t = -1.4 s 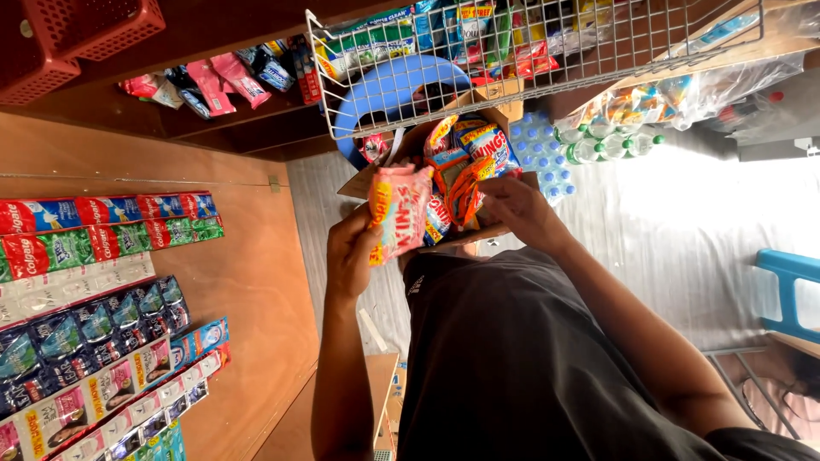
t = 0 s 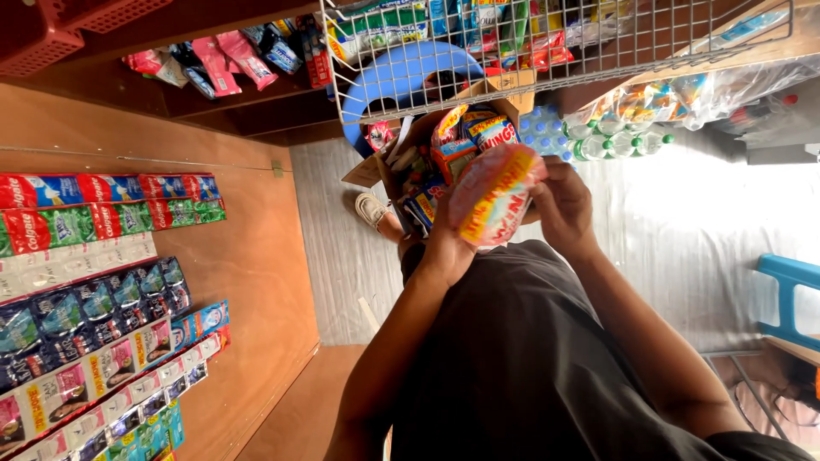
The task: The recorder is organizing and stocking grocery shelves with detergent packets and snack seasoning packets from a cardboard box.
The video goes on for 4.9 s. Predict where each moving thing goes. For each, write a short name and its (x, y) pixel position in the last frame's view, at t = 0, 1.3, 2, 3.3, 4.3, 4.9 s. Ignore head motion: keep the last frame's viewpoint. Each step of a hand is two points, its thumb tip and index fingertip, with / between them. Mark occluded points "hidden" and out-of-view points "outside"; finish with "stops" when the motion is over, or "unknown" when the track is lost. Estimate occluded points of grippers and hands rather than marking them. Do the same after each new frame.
strip of pink Wings detergent sachets: (495, 195) (477, 202) (498, 221) (469, 195) (455, 193) (451, 192)
left hand: (451, 183)/(484, 167) (465, 212)/(442, 172) (469, 219)/(466, 181) (434, 195)/(440, 170) (398, 179)/(431, 158) (417, 170)/(426, 161)
right hand: (533, 186)/(530, 178) (511, 208)/(513, 184) (551, 227)/(513, 193) (512, 224)/(498, 221) (497, 209)/(482, 208) (486, 222)/(482, 209)

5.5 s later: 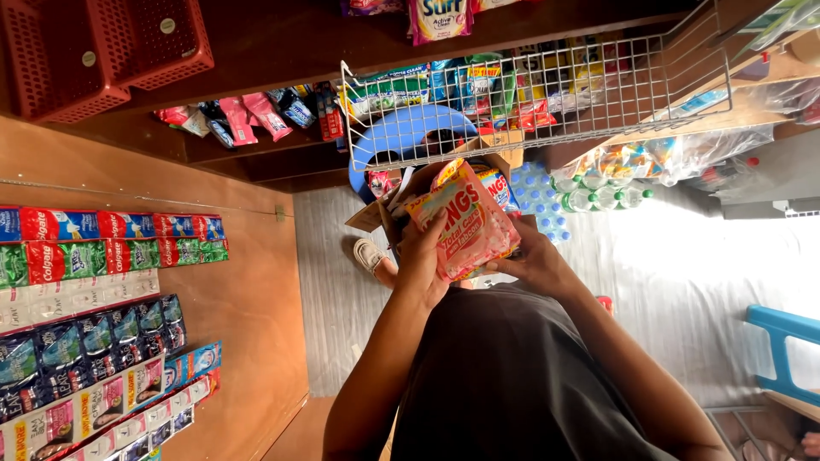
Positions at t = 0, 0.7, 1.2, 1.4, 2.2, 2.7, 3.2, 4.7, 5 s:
strip of pink Wings detergent sachets: (466, 224) (488, 239) (475, 236) (482, 243) (478, 233) (450, 212) (488, 274) (497, 297) (483, 283)
left hand: (439, 211)/(441, 197) (476, 252)/(459, 208) (463, 235)/(454, 217) (470, 241)/(467, 221) (483, 239)/(473, 223) (416, 197)/(414, 178) (470, 240)/(474, 218) (492, 283)/(503, 261) (471, 290)/(479, 264)
right hand: (492, 267)/(493, 226) (498, 243)/(503, 225) (492, 238)/(512, 189) (500, 235)/(510, 199) (495, 215)/(509, 179) (490, 271)/(485, 239) (521, 220)/(516, 214) (536, 205)/(513, 210) (540, 202)/(550, 181)

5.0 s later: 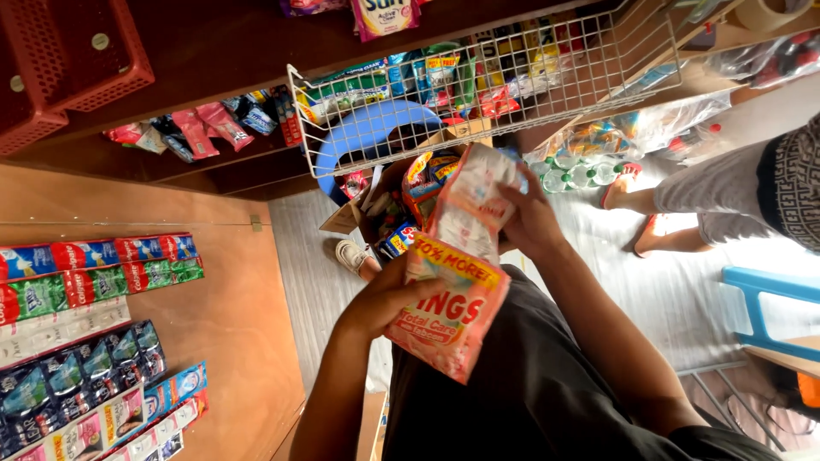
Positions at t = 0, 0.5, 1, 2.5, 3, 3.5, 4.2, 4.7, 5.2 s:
strip of pink Wings detergent sachets: (455, 275) (443, 256) (482, 191) (443, 292) (489, 253) (460, 262) (433, 269) (449, 291) (429, 279)
left hand: (438, 285)/(446, 258) (420, 275)/(427, 239) (440, 276)/(441, 231) (406, 230)/(432, 223) (438, 264)/(435, 236) (443, 336)/(437, 275) (432, 308)/(399, 270) (418, 285)/(414, 256) (411, 262)/(389, 229)
right hand: (504, 189)/(514, 166) (515, 196)/(519, 155) (551, 108)/(583, 27) (476, 346)/(460, 336) (578, 225)/(588, 197) (481, 150)/(466, 136) (442, 235)/(418, 210) (481, 211)/(449, 173) (450, 256)/(429, 225)

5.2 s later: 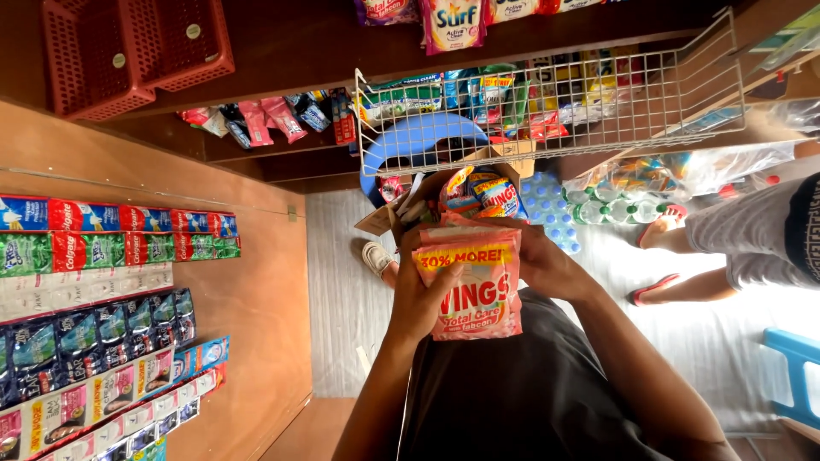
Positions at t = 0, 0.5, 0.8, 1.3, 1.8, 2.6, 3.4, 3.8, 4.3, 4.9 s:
strip of pink Wings detergent sachets: (471, 284) (477, 279) (477, 274) (488, 277) (462, 279) (330, 216) (251, 140) (228, 83) outside hidden
left hand: (456, 264)/(438, 230) (471, 293)/(451, 231) (469, 283)/(445, 228) (484, 288)/(466, 249) (453, 287)/(435, 244) (283, 199)/(311, 183) (207, 150)/(211, 112) (218, 102)/(195, 52) outside outside
right hand: (495, 264)/(478, 231) (516, 249)/(482, 223) (511, 230)/(489, 218) (509, 235)/(493, 235) (516, 229)/(483, 224) (370, 234)/(372, 186) (268, 184)/(291, 150) (251, 134)/(274, 96) (282, 133)/(304, 101) (289, 143)/(304, 115)

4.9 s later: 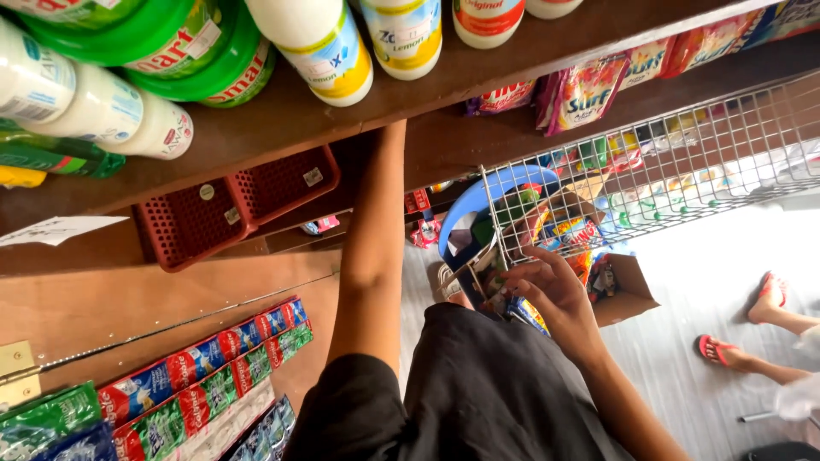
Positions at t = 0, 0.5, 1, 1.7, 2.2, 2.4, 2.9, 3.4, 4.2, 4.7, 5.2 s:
pink Wings detergent packet: hidden hidden hidden hidden hidden hidden hidden (483, 337) (400, 334) (356, 355) (401, 151)
red perforated plastic basket: (192, 220) (192, 220) (192, 220) (192, 220) (192, 220) (192, 220) (192, 220) (212, 203) (195, 201) stops
red perforated plastic basket: (284, 182) (284, 182) (284, 182) (284, 182) (284, 182) (284, 182) (284, 182) (296, 166) (282, 163) (283, 170) (283, 170)
left hand: (423, 62)/(403, 41) (429, 78)/(419, 69) (437, 244)/(446, 270) (550, 328)/(549, 331) (530, 333)/(522, 320) (521, 331)/(510, 319) (380, 285)/(349, 281) (316, 220)/(237, 224) (297, 202)/(275, 197) (463, 272)/(419, 232) (407, 130)/(388, 114)
right hand: (522, 285)/(525, 248) (560, 301)/(562, 272) (653, 302)/(629, 330) (586, 274)/(578, 272) (550, 251)/(534, 230) (549, 248)/(535, 231) (545, 246)/(547, 233) (525, 302)/(521, 293) (477, 289)/(470, 281) (422, 256)/(421, 245) (518, 281)/(519, 262)

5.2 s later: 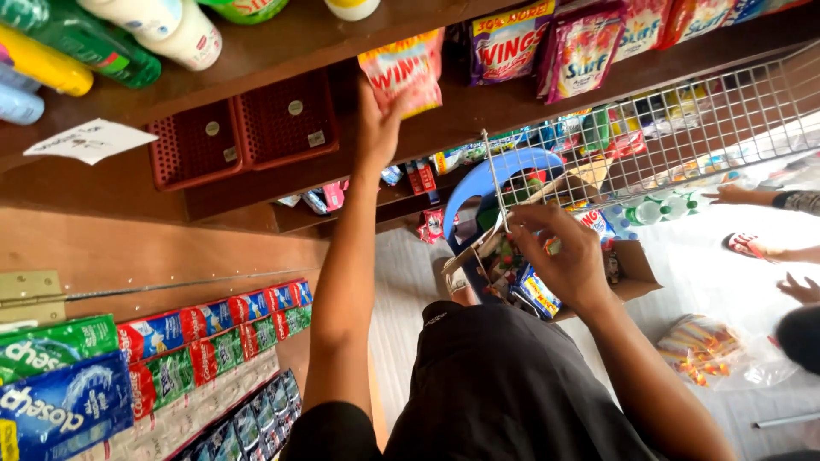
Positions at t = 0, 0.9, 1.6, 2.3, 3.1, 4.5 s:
pink Wings detergent packet: (405, 74) (482, 66) outside outside outside hidden
stack of magenta Surf packets: (583, 55) (583, 55) (547, 69) (556, 43) (583, 19) hidden
left hand: (405, 93)/(386, 78) (449, 62)/(435, 56) (571, 93)/(522, 66) (579, 63)/(526, 45) (590, 43)/(547, 20) (571, 295)/(566, 286)
right hand: (517, 229)/(518, 209) (549, 228)/(551, 213) (617, 63)/(608, 59) (607, 77)/(616, 62) (586, 86)/(603, 66) (639, 288)/(638, 271)

